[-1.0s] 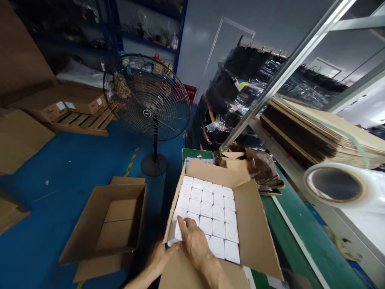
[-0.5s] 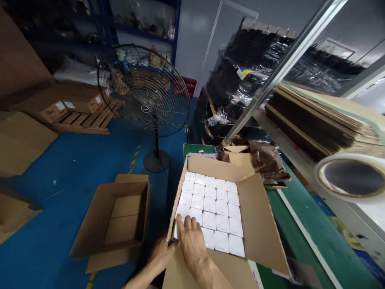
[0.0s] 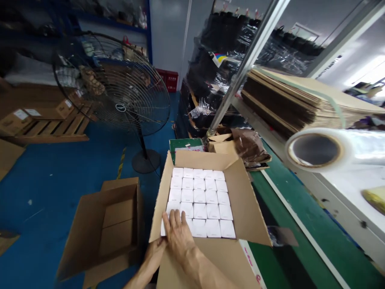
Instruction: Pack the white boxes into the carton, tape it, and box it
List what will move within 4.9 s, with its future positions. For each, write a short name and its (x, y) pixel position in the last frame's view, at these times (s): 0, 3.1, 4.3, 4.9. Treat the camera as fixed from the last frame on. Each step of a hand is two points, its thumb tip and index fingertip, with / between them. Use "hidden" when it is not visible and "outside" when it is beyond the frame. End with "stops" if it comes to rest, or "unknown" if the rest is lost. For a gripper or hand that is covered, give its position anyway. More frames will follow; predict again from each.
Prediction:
small white box: (167, 227) (170, 223) (178, 224) (177, 222)
left hand: (174, 237)/(174, 246) (166, 239)/(167, 245) (180, 221)/(181, 216) (177, 219)/(180, 214)
right hand: (168, 237)/(165, 213) (192, 218)/(187, 214) (185, 230)/(185, 219) (184, 228)/(184, 217)

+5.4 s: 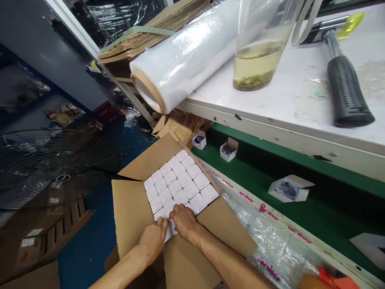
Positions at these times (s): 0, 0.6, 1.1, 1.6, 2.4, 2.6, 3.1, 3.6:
left hand: (158, 241)/(165, 220) (158, 242)/(165, 224) (162, 248)/(169, 223) (166, 249)/(169, 219) (161, 248)/(166, 228) (161, 241)/(167, 225) (164, 232)/(172, 224) (166, 212)/(166, 207)
right hand: (176, 227)/(172, 218) (176, 226)/(173, 218) (176, 228)/(173, 218) (175, 225)/(172, 217) (177, 225)/(173, 218) (177, 228)/(174, 218) (177, 223)/(174, 219) (179, 220)/(170, 208)

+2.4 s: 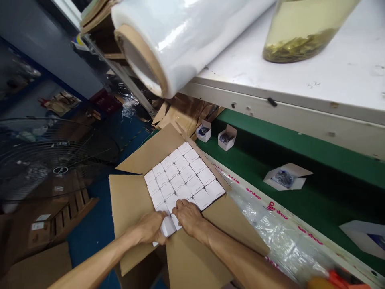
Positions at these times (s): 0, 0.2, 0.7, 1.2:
left hand: (163, 247)/(167, 226) (162, 239)/(169, 222) (166, 230)/(173, 220) (167, 210)/(167, 204)
right hand: (179, 223)/(175, 215) (179, 225)/(176, 216) (179, 220)/(176, 216) (181, 218)/(172, 206)

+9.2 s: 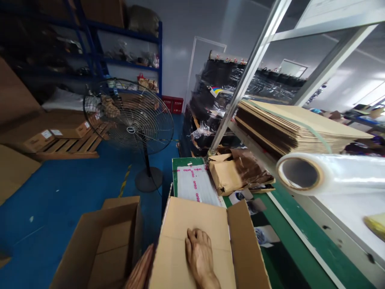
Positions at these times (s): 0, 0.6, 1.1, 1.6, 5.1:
small brown carton: (205, 247) (202, 247) (199, 244) (194, 237) (200, 262)
left hand: outside/(154, 252) (147, 230)/(146, 218) (167, 216)/(168, 214) (167, 215)/(168, 216) (198, 245)/(206, 251)
right hand: (191, 239)/(187, 231) (179, 238)/(183, 223) (211, 264)/(215, 247) (230, 242)/(235, 236) (215, 281)/(216, 262)

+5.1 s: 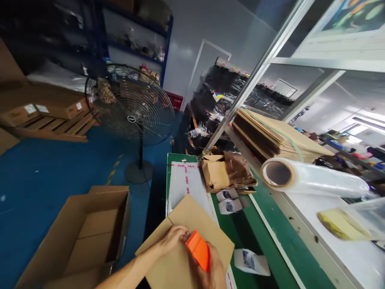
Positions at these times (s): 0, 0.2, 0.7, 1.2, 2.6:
orange tape dispenser: (199, 251) (199, 252) (193, 250) (192, 246) outside
left hand: (187, 230)/(193, 236) (191, 229)/(192, 239) (167, 203)/(165, 209) unknown
right hand: (198, 260)/(200, 246) (198, 262)/(201, 245) (200, 264)/(200, 237) (198, 260)/(196, 235) outside/(240, 283)

